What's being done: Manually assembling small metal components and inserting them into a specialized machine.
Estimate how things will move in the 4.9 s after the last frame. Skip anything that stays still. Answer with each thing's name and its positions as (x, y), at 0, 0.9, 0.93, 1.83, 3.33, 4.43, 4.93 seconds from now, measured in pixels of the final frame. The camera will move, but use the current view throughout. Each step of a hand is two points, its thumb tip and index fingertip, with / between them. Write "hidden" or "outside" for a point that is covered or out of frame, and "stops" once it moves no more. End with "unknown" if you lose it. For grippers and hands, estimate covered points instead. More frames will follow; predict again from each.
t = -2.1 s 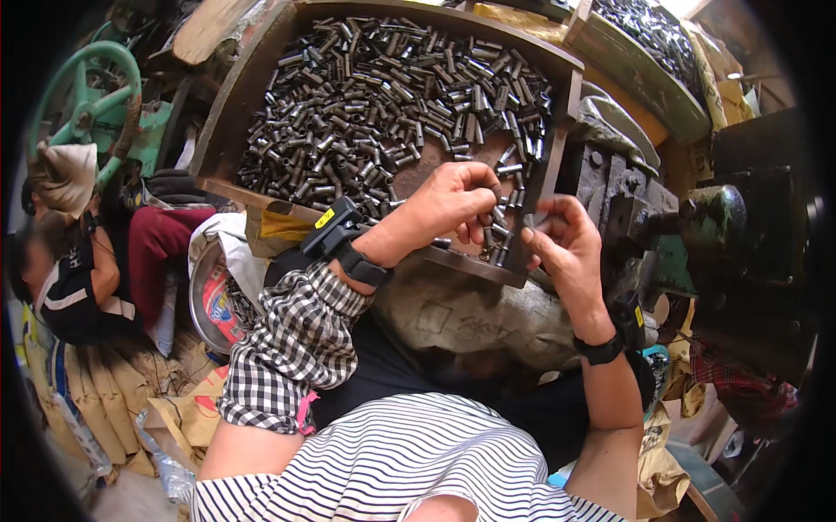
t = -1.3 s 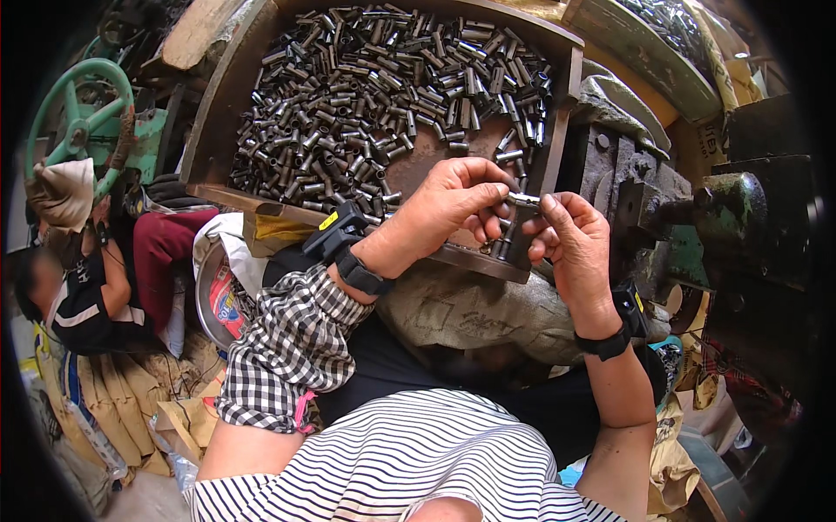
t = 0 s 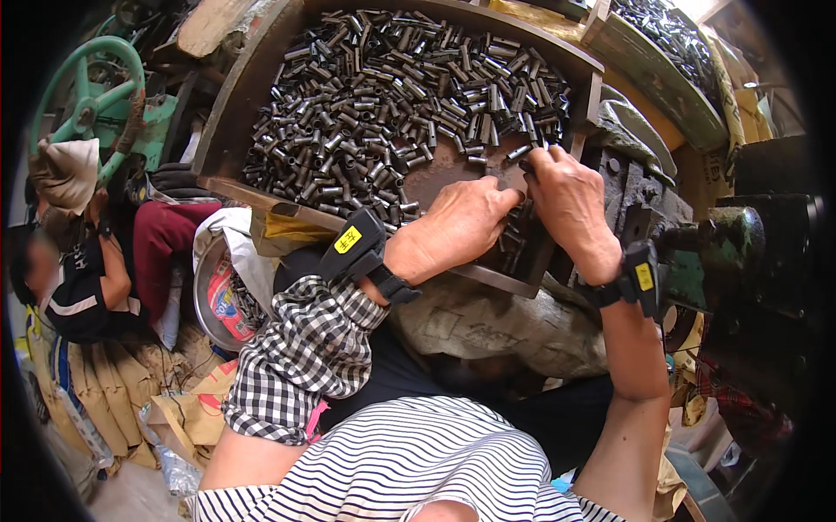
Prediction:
small steel sleeve: (526, 166) (538, 224) (535, 224) (542, 231) hidden hidden hidden
small steel sleeve: hidden hidden hidden hidden (541, 220) (558, 233) (546, 229)
left hand: (499, 220)/(512, 200) (520, 206)/(523, 203) (519, 203)/(523, 201) (525, 240)/(549, 211) (505, 221)/(501, 206) (541, 232)/(534, 227) (530, 208)/(535, 206)
right hand: (540, 180)/(539, 169) (558, 226)/(554, 225) (556, 227)/(552, 225) (556, 225)/(560, 226) (552, 236)/(559, 226) (574, 230)/(569, 230) (565, 232)/(559, 232)

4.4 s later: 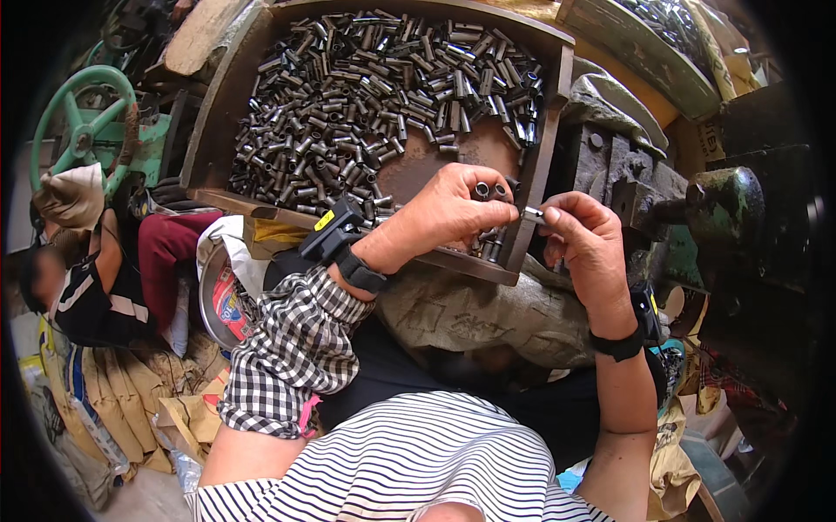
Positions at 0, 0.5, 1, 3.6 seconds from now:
small steel sleeve: (534, 215) (521, 212) (518, 210) (611, 198)
left hand: (515, 215)/(510, 211) (501, 192)/(508, 189) (503, 192)/(506, 195) (614, 199)/(608, 192)

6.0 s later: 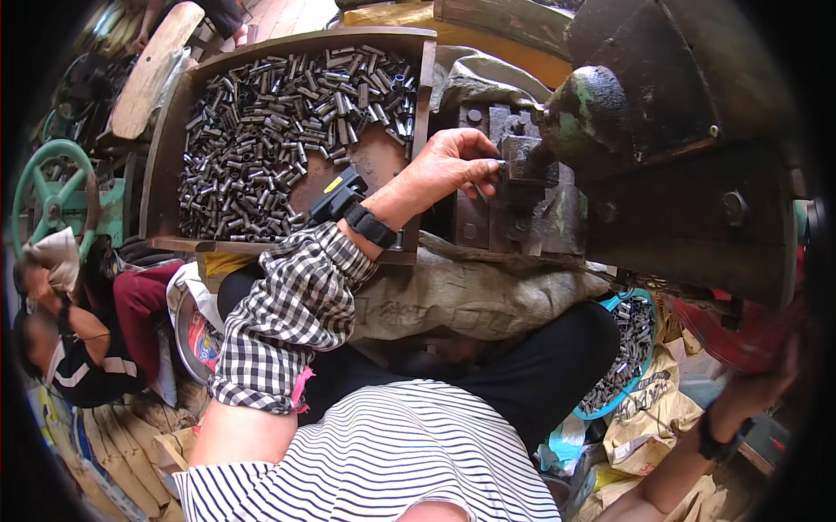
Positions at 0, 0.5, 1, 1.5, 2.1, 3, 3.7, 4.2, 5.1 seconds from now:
green handwheel wrapped with red plaid cloth: (738, 333) (724, 327) (687, 314) stops
small steel sleeve: hidden hidden hidden hidden hidden (385, 200) (402, 193) (394, 194) (309, 170)
left hand: (494, 165)/(493, 161) (397, 160)/(397, 140) (328, 221)/(326, 205) (327, 229)/(320, 213) (334, 209)/(331, 206) (378, 212)/(386, 208) (367, 189)/(378, 184) (375, 189)/(385, 186) (309, 176)/(323, 165)

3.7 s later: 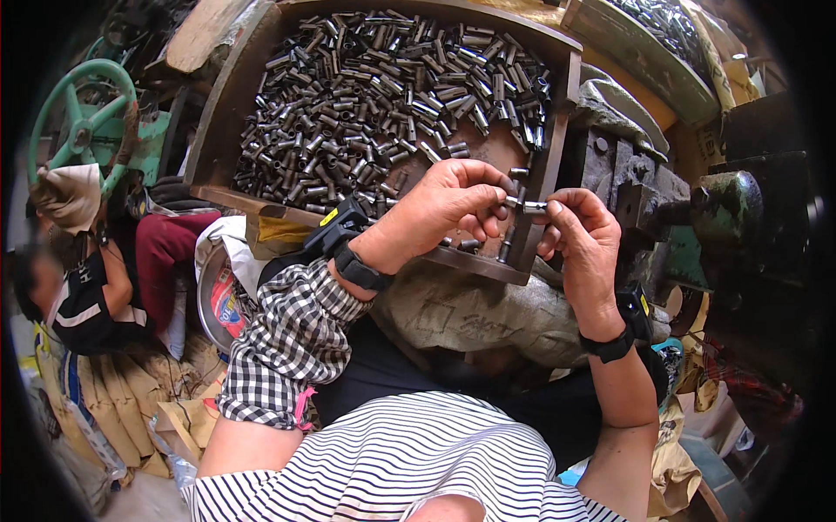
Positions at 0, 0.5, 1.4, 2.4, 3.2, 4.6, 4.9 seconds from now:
small steel sleeve: (534, 207) (527, 206) (434, 150) hidden hidden hidden hidden
left hand: (503, 194)/(510, 191) (513, 197)/(517, 195) (435, 158)/(449, 150) (514, 189)/(509, 194) (510, 182)/(513, 184) (489, 210)/(484, 196) (483, 215)/(479, 205)
right hand: (557, 204)/(554, 201) (551, 206)/(546, 205) (510, 174)/(504, 159) (542, 208)/(536, 203) (552, 200)/(543, 203) (520, 117)/(518, 110) (512, 145)/(522, 131)

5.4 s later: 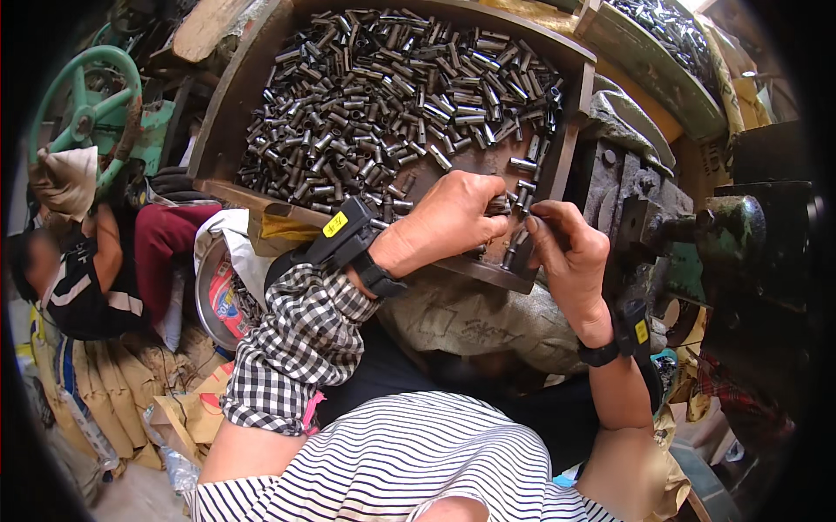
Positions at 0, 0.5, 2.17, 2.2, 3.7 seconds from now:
small steel sleeve: (533, 218) (535, 225) (522, 292) (525, 292) (603, 217)
left hand: (504, 216)/(496, 202) (501, 209)/(503, 202) (508, 272)/(506, 275) (510, 272)/(508, 275) (593, 212)/(589, 205)
right hand: (533, 221)/(537, 209) (553, 226)/(554, 215) (549, 296)/(555, 288) (546, 295)/(553, 288) (747, 422)/(757, 411)

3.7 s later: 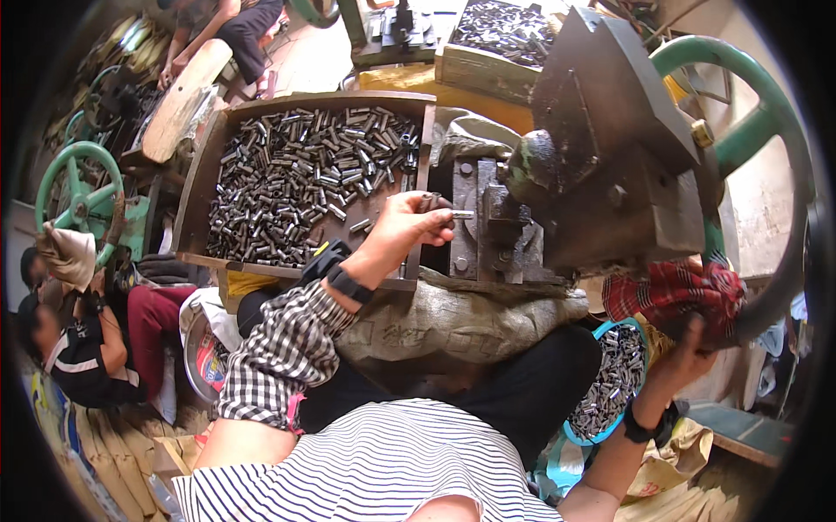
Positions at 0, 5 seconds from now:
green handwheel wrapped with red plaid cloth: (679, 298) (712, 310)
left hand: (449, 212)/(450, 210) (261, 219)/(260, 214)
right hand: (706, 328)/(719, 314) (741, 351)/(752, 332)

